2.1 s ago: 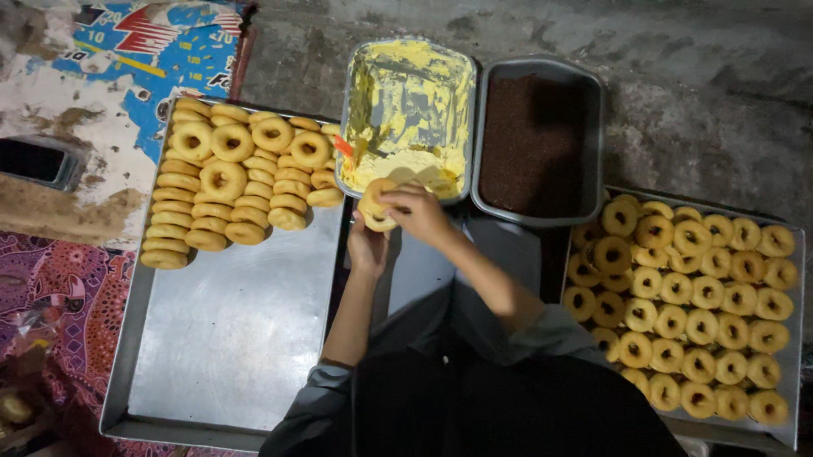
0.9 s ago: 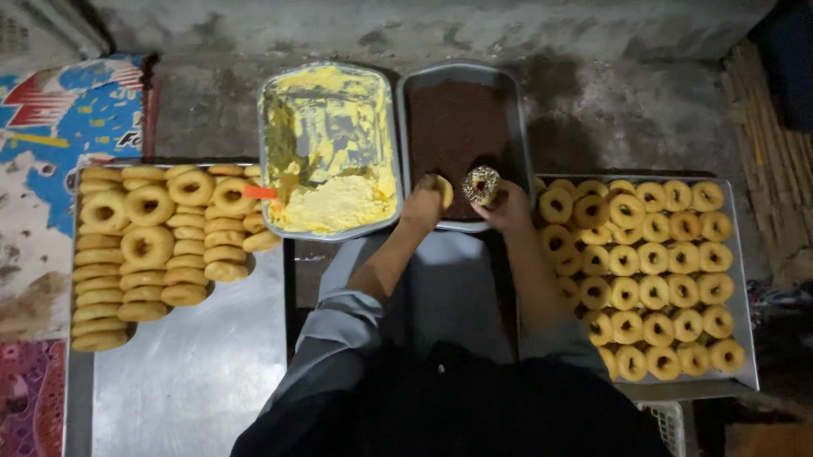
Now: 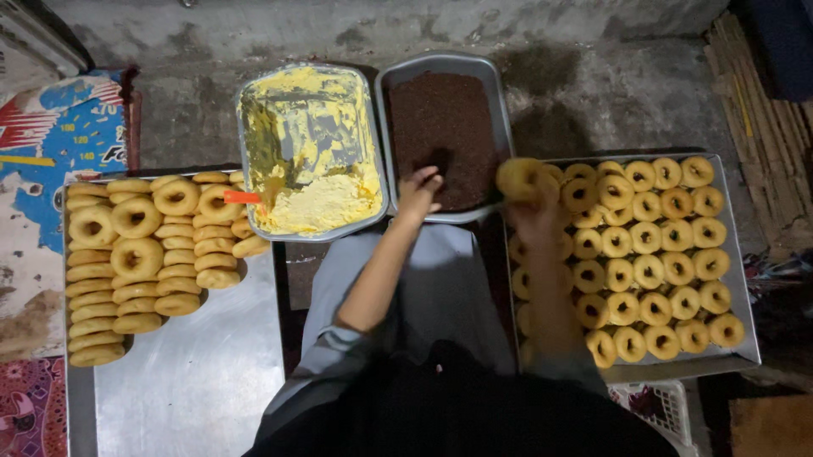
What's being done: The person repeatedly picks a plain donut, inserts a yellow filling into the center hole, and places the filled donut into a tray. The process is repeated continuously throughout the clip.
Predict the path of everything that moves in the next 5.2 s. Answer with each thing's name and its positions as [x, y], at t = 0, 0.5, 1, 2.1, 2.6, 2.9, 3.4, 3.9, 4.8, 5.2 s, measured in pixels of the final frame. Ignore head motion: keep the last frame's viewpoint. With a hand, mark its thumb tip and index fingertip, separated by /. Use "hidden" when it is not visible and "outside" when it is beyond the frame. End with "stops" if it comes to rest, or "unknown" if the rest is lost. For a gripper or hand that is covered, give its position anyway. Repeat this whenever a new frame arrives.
golden ring donut: [521, 176] [583, 230] stops
golden ring donut: [221, 202] [221, 202] [221, 202] [357, 279] [323, 271] [313, 269] [310, 262] [307, 261] [349, 247] [420, 177]
golden ring donut: [177, 197] [177, 197] [177, 197] [357, 253] [321, 253] [324, 213] [321, 225] [299, 242] [340, 232] [454, 180]
left hand: [434, 179]/[434, 173] [266, 283]/[267, 276] [193, 241]/[187, 247] [336, 275]/[326, 259] [290, 270]/[301, 265] [266, 276]/[290, 262] [276, 278]/[287, 259] [267, 274]/[286, 254] [322, 247]/[337, 231] [418, 189]/[409, 175]
right hand: [539, 184]/[527, 181] [600, 228]/[596, 235] [602, 224]/[620, 236] [365, 248]/[360, 236] [321, 259]/[313, 243] [314, 231]/[302, 221] [312, 243]/[297, 233] [306, 256]/[292, 245] [360, 244]/[347, 232] [464, 181]/[460, 173]

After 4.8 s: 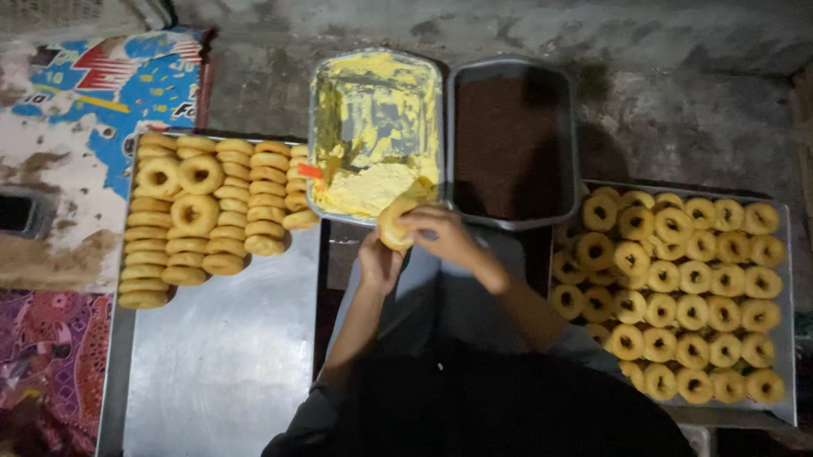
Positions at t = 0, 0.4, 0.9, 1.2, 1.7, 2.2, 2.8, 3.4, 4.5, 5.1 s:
golden ring donut: [395, 234] [477, 176] [479, 176] [489, 176] [704, 251] hidden hidden hidden hidden hidden
golden ring donut: [401, 216] [515, 184] [517, 163] [509, 158] [710, 240] [671, 257] stops
golden ring donut: [264, 245] [264, 245] [264, 245] [264, 245] [264, 245] [264, 245] [274, 257] [361, 260] [379, 224] [345, 237]
golden ring donut: [264, 230] [264, 230] [264, 230] [264, 230] [264, 230] [264, 230] [278, 250] [370, 255] [384, 202] [344, 221]
left hand: [378, 227]/[393, 215] [479, 187]/[472, 171] [467, 178]/[480, 173] [484, 171]/[496, 167] [455, 182]/[447, 154] [267, 276]/[249, 274] [269, 243]/[255, 264] [345, 257]/[349, 257] [356, 221]/[374, 206] [321, 234]/[338, 217]
right hand: [418, 231]/[410, 216] [524, 187]/[520, 178] [520, 178]/[522, 163] [524, 161]/[536, 146] [707, 251]/[700, 243] [673, 255]/[668, 251] [532, 231]/[539, 221] [373, 272]/[379, 246] [392, 220]/[386, 201] [362, 235]/[356, 219]

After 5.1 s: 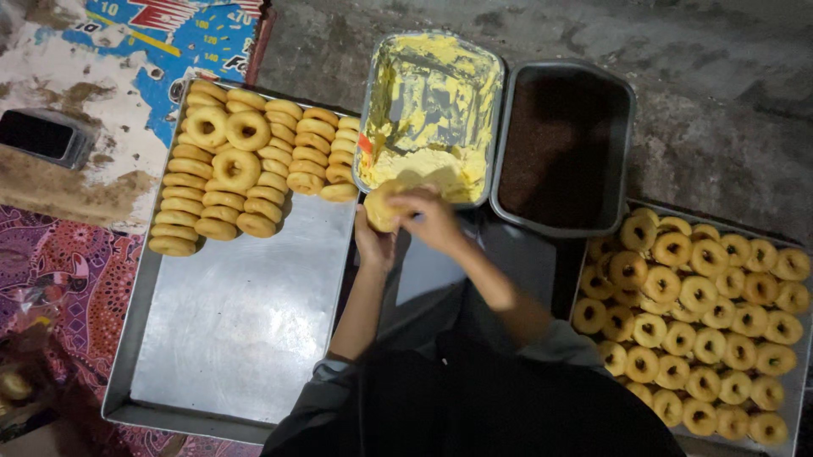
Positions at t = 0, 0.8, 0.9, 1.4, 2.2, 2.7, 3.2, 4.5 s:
golden ring donut: [381, 216] [389, 210] [397, 216] [451, 214] [537, 179] [582, 202] hidden hidden
golden ring donut: [387, 199] [421, 191] [403, 200] [500, 188] [573, 175] [581, 195] [615, 304] [611, 313]
left hand: [359, 208]/[378, 194] [364, 205]/[385, 195] [371, 204]/[393, 195] [429, 204]/[446, 198] [512, 176]/[526, 174] [542, 180]/[537, 172] [412, 184]/[406, 172] [320, 185]/[304, 174]
right hand: [403, 216]/[400, 199] [422, 217]/[416, 199] [416, 220]/[409, 204] [499, 207]/[501, 190] [568, 193]/[576, 175] [595, 204]/[586, 194] [631, 308]/[622, 301] [514, 255]/[527, 241]

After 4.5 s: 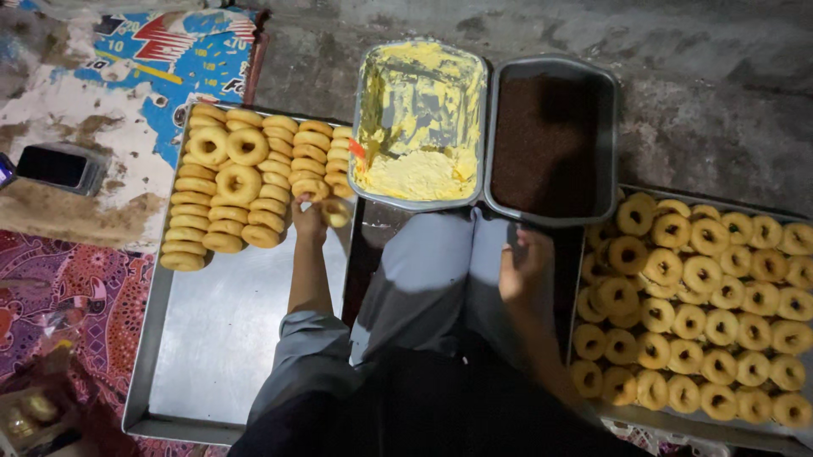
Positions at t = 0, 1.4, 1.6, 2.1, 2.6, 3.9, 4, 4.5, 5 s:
golden ring donut: [309, 190] [371, 237] [376, 238] [374, 236] [379, 224] [383, 222] [383, 224] [390, 224] [425, 218]
golden ring donut: [334, 212] [411, 248] [407, 224] [424, 179] [422, 181] [428, 181] [416, 188] [427, 185] [433, 201]
left hand: [321, 199]/[304, 190] [353, 238]/[374, 226] [357, 237]/[376, 227] [350, 232]/[370, 223] [357, 224]/[374, 212] [358, 222]/[379, 211] [358, 221]/[380, 210] [365, 220]/[386, 210] [408, 210]/[425, 204]
right hand: [510, 250]/[522, 235] [419, 263]/[401, 246] [406, 249]/[405, 225] [411, 195]/[407, 183] [412, 196]/[407, 181] [421, 195]/[415, 180] [411, 206]/[406, 191] [418, 200]/[414, 186] [441, 218]/[438, 200]

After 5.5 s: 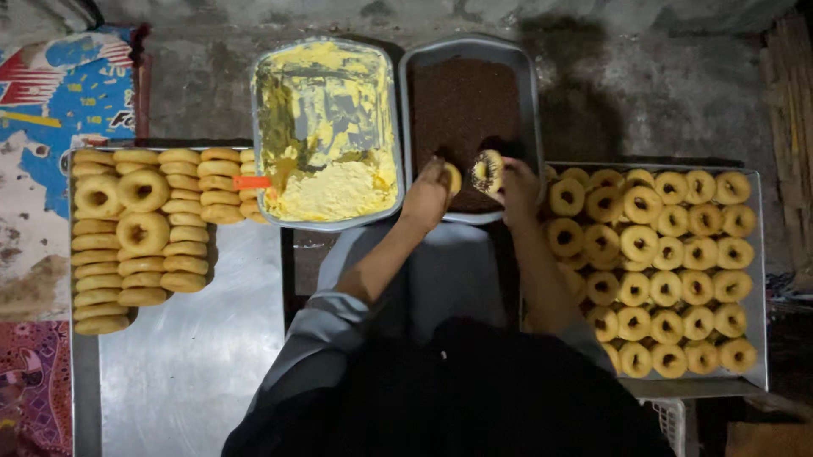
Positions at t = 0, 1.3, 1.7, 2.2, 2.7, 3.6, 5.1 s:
golden ring donut: [450, 179] [623, 284] hidden hidden hidden hidden hidden
golden ring donut: [488, 173] [627, 276] [606, 278] stops
golden ring donut: [254, 211] [254, 211] [254, 211] [257, 205] [301, 286] [302, 265] [310, 252]
golden ring donut: [252, 197] [252, 197] [252, 197] [281, 230] [315, 268] [323, 207] [340, 210]
left hand: [443, 189]/[440, 181] [324, 223]/[315, 209] [248, 281]/[241, 275] [262, 187]/[256, 185] [304, 283]/[294, 272] [285, 262]/[305, 251] [296, 250]/[313, 232]
right hand: [500, 176]/[499, 166] [630, 277]/[629, 263] [616, 274]/[610, 272] [645, 275]/[670, 289] [405, 263]/[401, 246] [334, 215]/[321, 205] [342, 220]/[328, 209]

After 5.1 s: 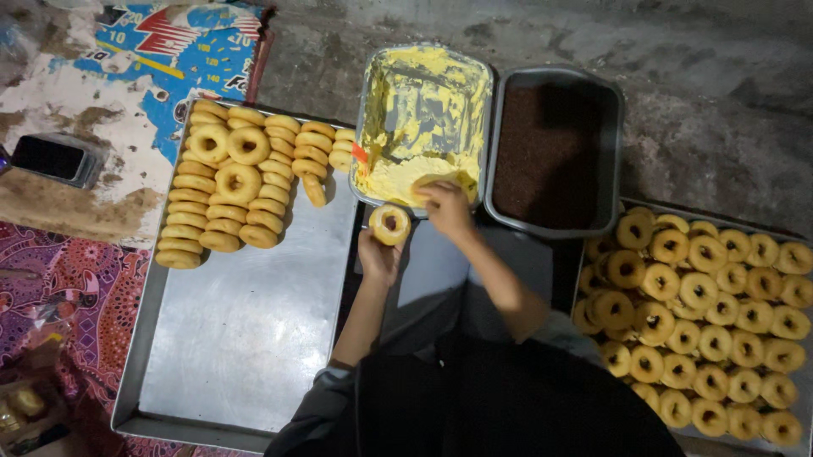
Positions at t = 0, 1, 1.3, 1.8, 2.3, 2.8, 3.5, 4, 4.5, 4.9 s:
golden ring donut: [389, 225] [391, 227] [392, 228] [393, 223] [411, 230] [430, 227] [526, 185] [527, 182] [703, 294] hidden
golden ring donut: [432, 189] [400, 215] [400, 213] [412, 197] [418, 206] [442, 212] [564, 196] [550, 169] [709, 282] [697, 320]
left hand: [368, 223]/[387, 210] [367, 221]/[389, 209] [371, 221]/[392, 211] [372, 224]/[391, 213] [394, 227]/[408, 215] [417, 221]/[432, 212] [520, 189]/[518, 183] [516, 179]/[528, 175] [471, 182]/[474, 171] [318, 242]/[319, 238]
right hand: [423, 203]/[414, 189] [415, 234]/[405, 219] [414, 231]/[403, 219] [417, 217]/[408, 201] [422, 226]/[411, 215] [452, 228]/[443, 214] [574, 200]/[575, 192] [559, 176]/[574, 159] [728, 303]/[723, 288] [709, 320]/[704, 306]

